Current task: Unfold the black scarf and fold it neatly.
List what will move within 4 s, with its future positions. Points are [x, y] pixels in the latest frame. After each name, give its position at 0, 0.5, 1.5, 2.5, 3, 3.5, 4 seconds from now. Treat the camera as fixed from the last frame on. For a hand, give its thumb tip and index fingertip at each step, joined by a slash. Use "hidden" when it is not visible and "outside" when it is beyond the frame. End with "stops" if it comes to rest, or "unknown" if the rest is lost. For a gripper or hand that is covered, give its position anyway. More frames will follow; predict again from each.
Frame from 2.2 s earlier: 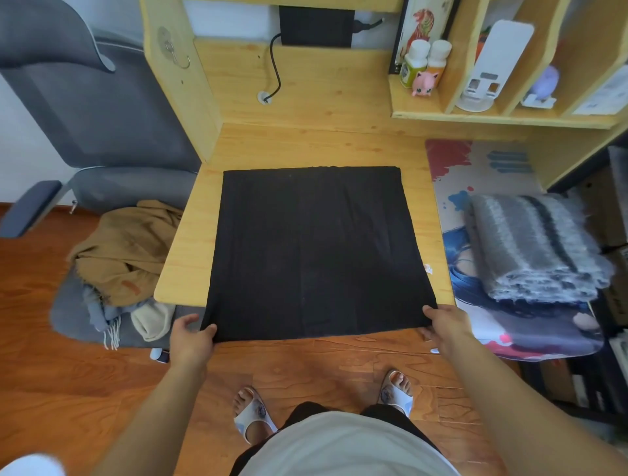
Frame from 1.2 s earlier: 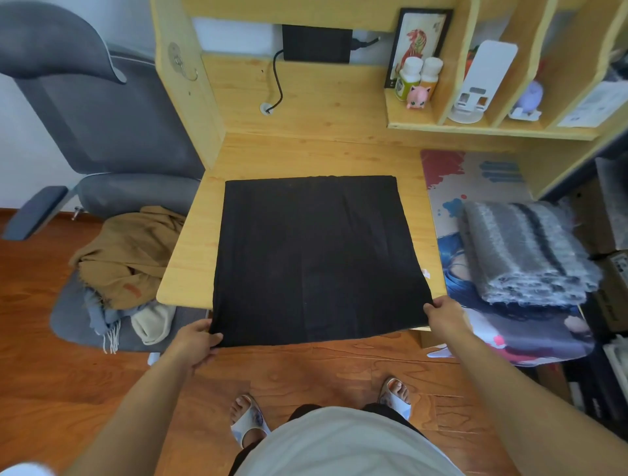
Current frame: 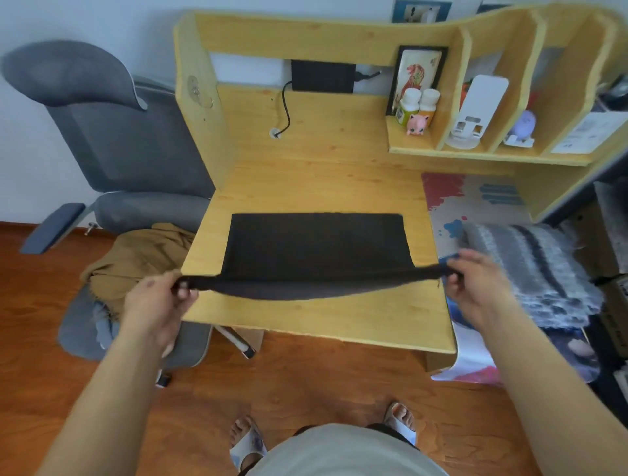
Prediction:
black scarf: [318, 265] [308, 195] [322, 253] [318, 253] [318, 253] [332, 254] [331, 250]
left hand: [178, 274]/[181, 275] [69, 28]/[72, 17] [215, 317]/[213, 304] [298, 266]/[288, 247] [298, 266]/[289, 248] [304, 242]/[294, 239] [288, 196]/[278, 183]
right hand: [447, 263]/[453, 254] [492, 30]/[497, 17] [419, 323]/[423, 318] [324, 294]/[332, 273] [364, 247]/[373, 229] [345, 209]/[353, 193] [368, 206]/[379, 192]

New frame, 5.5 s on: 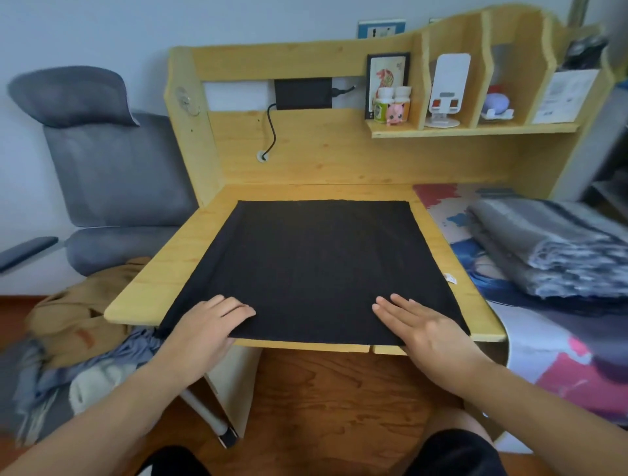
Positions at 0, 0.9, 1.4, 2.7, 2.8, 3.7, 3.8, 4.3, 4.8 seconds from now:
black scarf: [322, 263] [331, 246] [323, 255] [324, 254] [323, 269] [328, 304] [328, 302] [330, 297] [327, 296]
left hand: [228, 349]/[251, 316] [210, 202]/[200, 203] [233, 217]/[233, 221] [234, 215]/[232, 223] [229, 228]/[227, 237] [298, 259]/[295, 250] [295, 260]/[291, 251] [284, 255]/[265, 260] [255, 241]/[243, 254]
right hand: [403, 349]/[380, 307] [404, 201]/[411, 206] [389, 216]/[396, 220] [392, 215]/[399, 218] [398, 225]/[405, 230] [411, 250]/[417, 252] [414, 242]/[419, 249] [424, 232]/[427, 236] [403, 243]/[411, 249]

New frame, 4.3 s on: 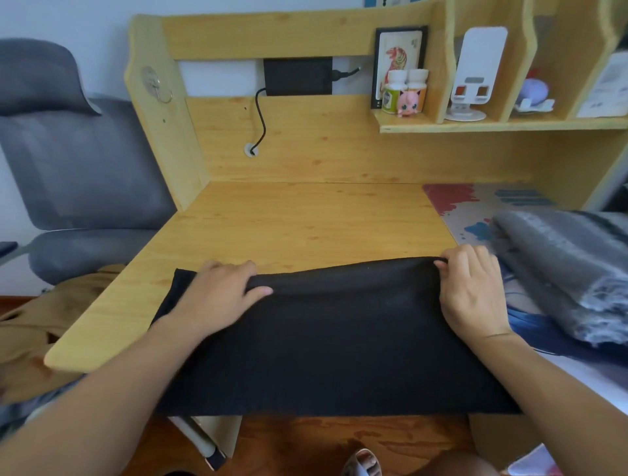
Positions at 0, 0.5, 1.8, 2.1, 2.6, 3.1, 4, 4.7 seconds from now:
black scarf: [329, 339] [324, 330] [317, 309] [318, 299] [296, 302] [300, 306] [367, 297] [363, 305]
left hand: [271, 283]/[249, 286] [238, 260]/[224, 276] [265, 302]/[256, 273] [247, 280]/[237, 256] [183, 282]/[141, 275] [217, 255]/[215, 254] [306, 344]/[296, 293] [288, 345]/[293, 303]
right hand: [446, 258]/[450, 261] [417, 264]/[426, 271] [387, 260]/[402, 246] [312, 263]/[322, 235] [276, 299]/[288, 268] [283, 260]/[298, 250] [410, 267]/[402, 226] [417, 290]/[396, 258]

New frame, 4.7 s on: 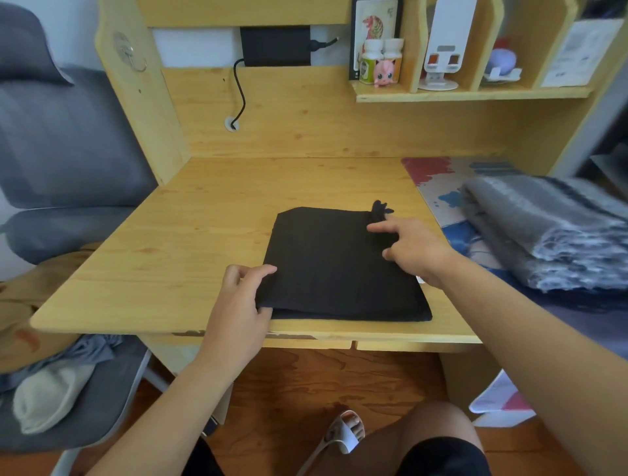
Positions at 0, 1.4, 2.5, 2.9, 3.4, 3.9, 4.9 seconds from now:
black scarf: [339, 263] [346, 266] [345, 294] [359, 309] outside outside [610, 188]
left hand: [267, 301]/[272, 262] [325, 231]/[313, 213] [314, 378]/[338, 315] [296, 344]/[328, 307] [479, 177]/[496, 171] outside [588, 230]/[571, 210]
right hand: [389, 249]/[370, 221] [356, 226]/[355, 203] [382, 380]/[354, 296] [390, 342]/[365, 298] [577, 221]/[589, 213] outside [606, 151]/[587, 144]

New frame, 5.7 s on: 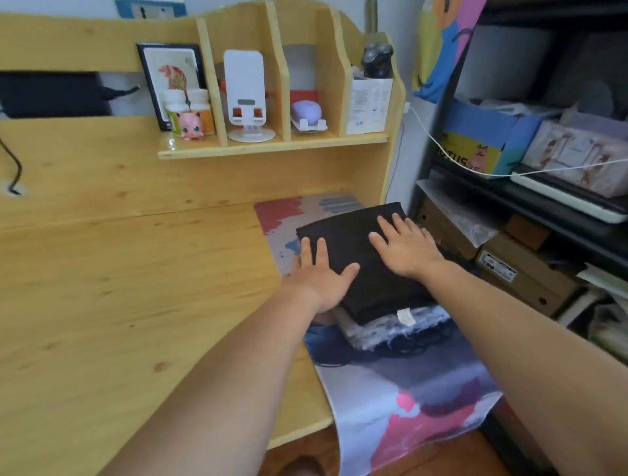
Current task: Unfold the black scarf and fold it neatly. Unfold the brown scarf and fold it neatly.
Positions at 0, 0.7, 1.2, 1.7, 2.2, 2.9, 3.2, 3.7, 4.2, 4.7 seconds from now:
black scarf: [365, 260] hidden hidden hidden hidden outside stops
left hand: [358, 262]/[322, 237] outside outside outside unknown
right hand: [372, 231]/[381, 216] outside outside outside unknown

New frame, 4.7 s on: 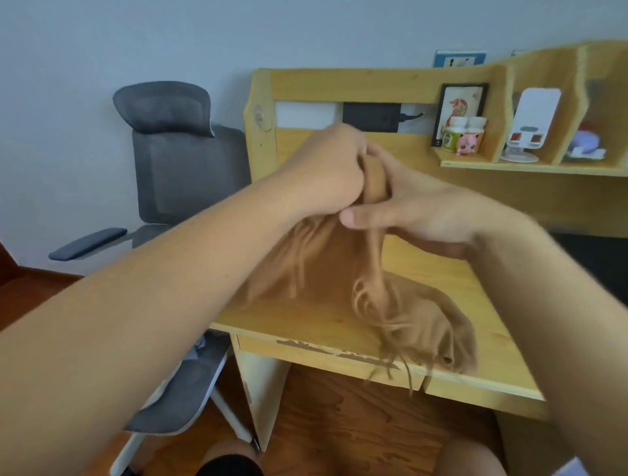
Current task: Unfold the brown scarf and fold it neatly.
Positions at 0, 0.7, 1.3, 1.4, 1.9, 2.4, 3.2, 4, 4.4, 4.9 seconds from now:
brown fringed scarf: [343, 275] [409, 255] [359, 296] [348, 314] [407, 376] [545, 348] [577, 316] [540, 267] [514, 305] [478, 276]
left hand: [348, 169]/[370, 172] [294, 254]/[303, 245] [370, 204]/[332, 229] [348, 283]/[329, 270] [315, 299]/[307, 306] [517, 176]/[463, 186] outside/[585, 204] [485, 156]/[468, 156] [464, 227]/[444, 194] [305, 304]/[316, 302]
right hand: [341, 237]/[334, 167] [548, 149]/[533, 149] [411, 330]/[395, 312] [435, 339]/[418, 327] [587, 466]/[579, 472] outside outside outside outside [384, 311]/[395, 319]

